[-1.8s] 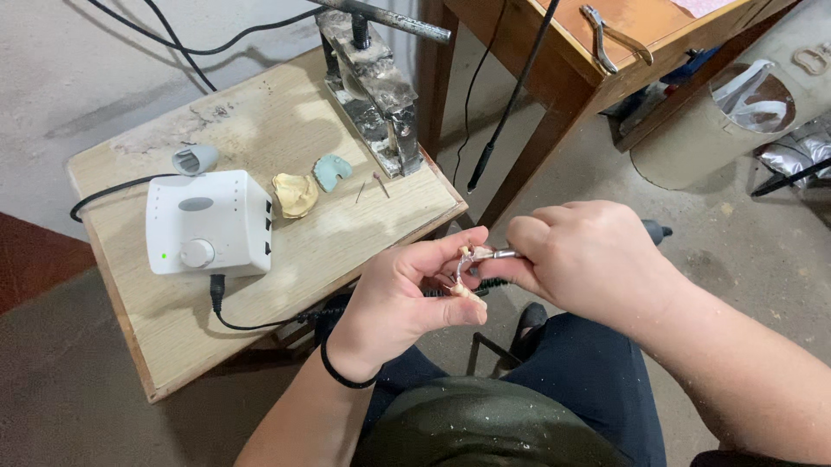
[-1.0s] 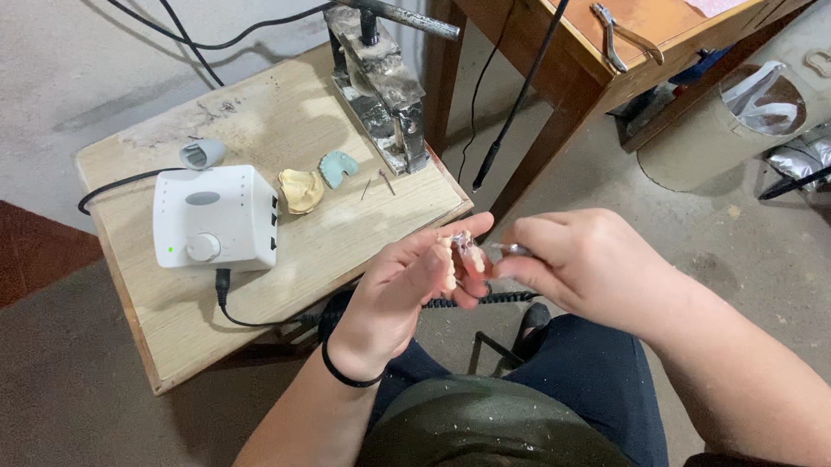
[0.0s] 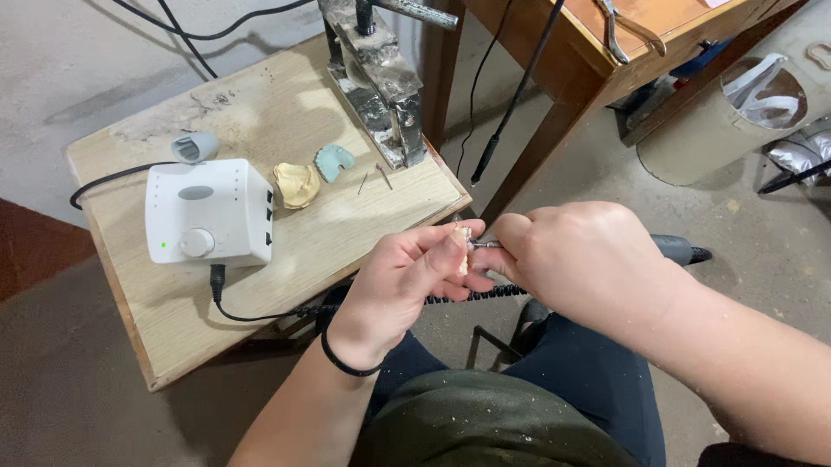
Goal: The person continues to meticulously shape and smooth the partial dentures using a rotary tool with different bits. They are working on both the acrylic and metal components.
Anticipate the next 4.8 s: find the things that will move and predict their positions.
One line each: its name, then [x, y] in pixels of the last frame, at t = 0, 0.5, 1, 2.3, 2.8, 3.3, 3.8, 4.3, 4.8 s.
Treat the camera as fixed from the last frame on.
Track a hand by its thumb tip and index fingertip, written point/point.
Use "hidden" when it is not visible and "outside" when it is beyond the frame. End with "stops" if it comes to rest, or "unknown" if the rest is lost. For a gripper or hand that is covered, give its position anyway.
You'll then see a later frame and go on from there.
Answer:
partial denture with metal frame: [464, 252] [465, 255] [465, 255] [466, 244] [525, 239] [524, 247] [515, 258] [516, 255] [490, 235]
corded rotary handpiece: [591, 248] [598, 253] [592, 250] [550, 243] [557, 249] [548, 246] [534, 272] [564, 262] [541, 271]
left hand: [461, 237]/[487, 232] [466, 241]/[493, 249] [463, 243]/[490, 235] [460, 263]/[471, 194] [483, 263]/[485, 209] [488, 260]/[487, 239] [482, 263]/[489, 256] [495, 280]/[498, 251] [496, 282]/[491, 255]
right hand: [478, 259]/[537, 253] [481, 260]/[542, 256] [479, 268]/[527, 250] [490, 276]/[503, 222] [495, 260]/[493, 235] [493, 267]/[524, 242] [485, 284]/[488, 253] [530, 257]/[524, 235] [515, 284]/[528, 283]

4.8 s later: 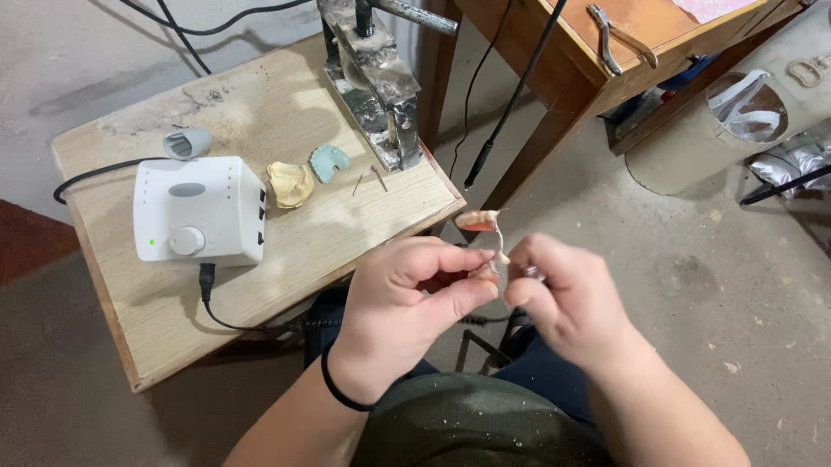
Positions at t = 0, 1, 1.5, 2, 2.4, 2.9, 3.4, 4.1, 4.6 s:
partial denture with metal frame: [486, 241] [489, 247] [489, 245] [486, 247] [481, 245] [482, 245] [486, 249] [473, 247] [468, 248]
corded rotary handpiece: [535, 278] [519, 289] [519, 287] [515, 289] [514, 289] [514, 289] [519, 288] [520, 273] [516, 276]
left hand: [492, 288]/[487, 261] [496, 292]/[488, 273] [492, 291]/[486, 268] [490, 294]/[483, 274] [486, 290]/[479, 271] [486, 291]/[480, 273] [489, 292]/[484, 276] [485, 276]/[479, 266] [477, 278]/[476, 270]
right hand: [510, 290]/[522, 289] [505, 288]/[473, 279] [499, 284]/[485, 292] [496, 288]/[501, 305] [494, 286]/[492, 300] [491, 284]/[502, 301] [498, 291]/[500, 299] [488, 272]/[507, 270] [484, 272]/[494, 269]

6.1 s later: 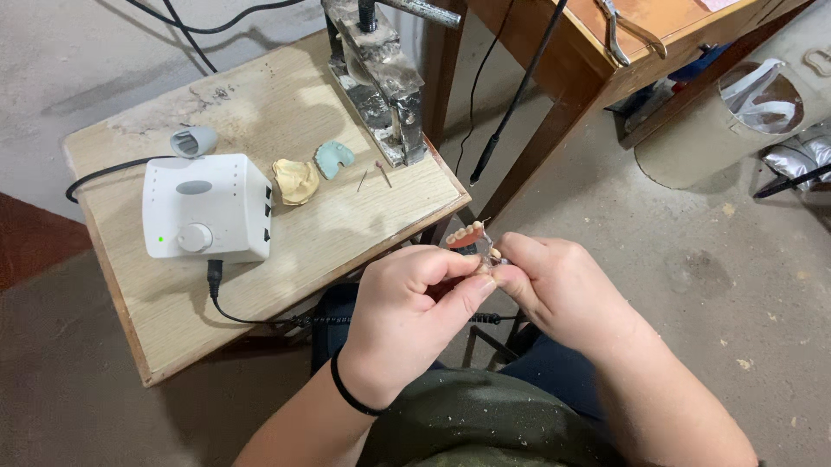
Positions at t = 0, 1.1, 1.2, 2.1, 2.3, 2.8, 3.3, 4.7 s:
partial denture with metal frame: [476, 243] [487, 234] [488, 233] [495, 218] [501, 219] [513, 231] [518, 240] [512, 242]
corded rotary handpiece: [522, 272] [525, 270] [525, 269] [562, 241] [569, 251] [582, 253] [589, 256] [555, 284]
left hand: [490, 278]/[484, 277] [487, 264]/[490, 258] [491, 265]/[494, 257] [474, 243]/[484, 243] [469, 241]/[485, 234] [477, 245]/[495, 233] [480, 253]/[497, 235] [490, 243]/[521, 212]
right hand: [491, 273]/[521, 279] [495, 266]/[502, 264] [497, 264]/[500, 264] [521, 234]/[536, 211] [516, 235]/[522, 212] [531, 238]/[538, 221] [539, 245]/[548, 223] [543, 234]/[533, 246]

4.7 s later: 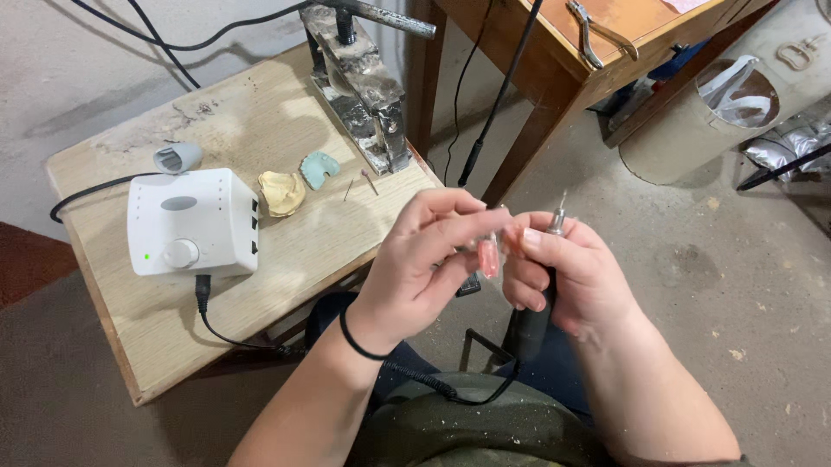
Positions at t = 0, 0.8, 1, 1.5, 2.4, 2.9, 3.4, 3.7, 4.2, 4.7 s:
partial denture with metal frame: [495, 246] [489, 258] [488, 256] [477, 234] [493, 248] [493, 250] [493, 255] [487, 260] [482, 255] [485, 262]
corded rotary handpiece: [539, 285] [563, 265] [566, 259] [558, 271] [574, 276] [577, 284] [575, 290] [570, 290] [523, 262] [515, 268]
left hand: [473, 248]/[500, 217] [490, 242]/[489, 249] [492, 243]/[493, 245] [469, 248]/[475, 195] [478, 257]/[492, 203] [493, 303]/[495, 201] [495, 295]/[499, 211] [499, 309]/[498, 211] [495, 294]/[485, 211] [491, 295]/[477, 214]
right hand: [525, 237]/[516, 249] [498, 240]/[506, 216] [505, 240]/[520, 226] [509, 267]/[508, 248] [522, 287]/[527, 265] [522, 298]/[529, 263] [516, 310]/[525, 274] [518, 306]/[523, 281] [485, 268]/[514, 254] [480, 261]/[524, 268]

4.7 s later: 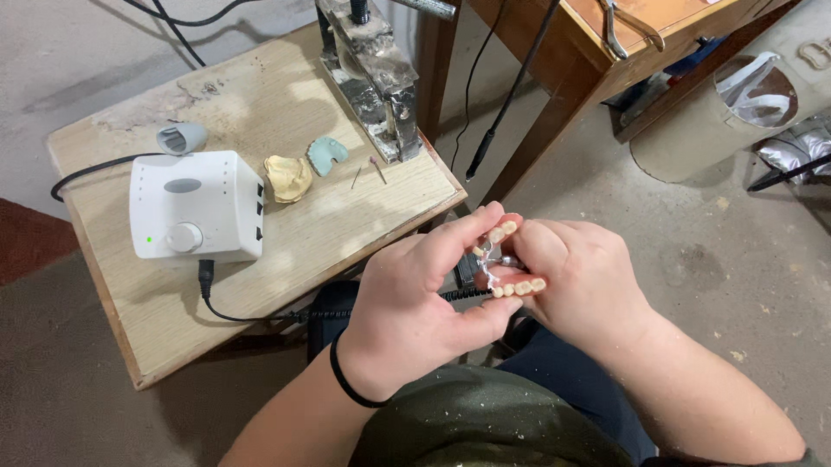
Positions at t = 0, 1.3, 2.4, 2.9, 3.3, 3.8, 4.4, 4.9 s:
corded rotary handpiece: [530, 266] [520, 271] [576, 233] [569, 225] [567, 267] [566, 264] stops
left hand: [507, 294]/[496, 209] [496, 294]/[496, 221] [502, 291]/[492, 265] [502, 314]/[529, 215] [514, 299]/[507, 223] [511, 292]/[507, 220] [507, 292]/[509, 219] [501, 292]/[505, 219]
right hand: [494, 257]/[539, 266] [489, 272]/[524, 269] [532, 219]/[523, 233] [520, 228]/[514, 224] [514, 269]/[561, 261] [509, 265]/[562, 261] [508, 263]/[559, 258] [504, 265]/[554, 256]

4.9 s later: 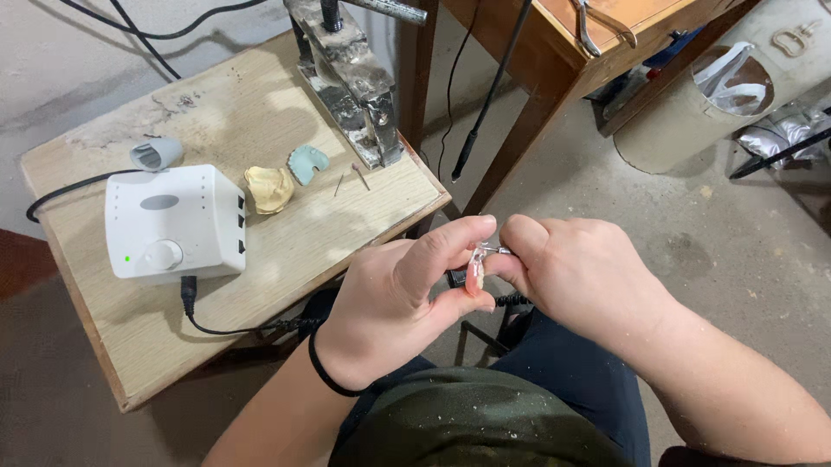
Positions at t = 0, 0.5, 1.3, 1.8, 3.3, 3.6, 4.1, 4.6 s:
corded rotary handpiece: [545, 261] [544, 259] [543, 260] [545, 258] [558, 258] [568, 258] [569, 258] [578, 258]

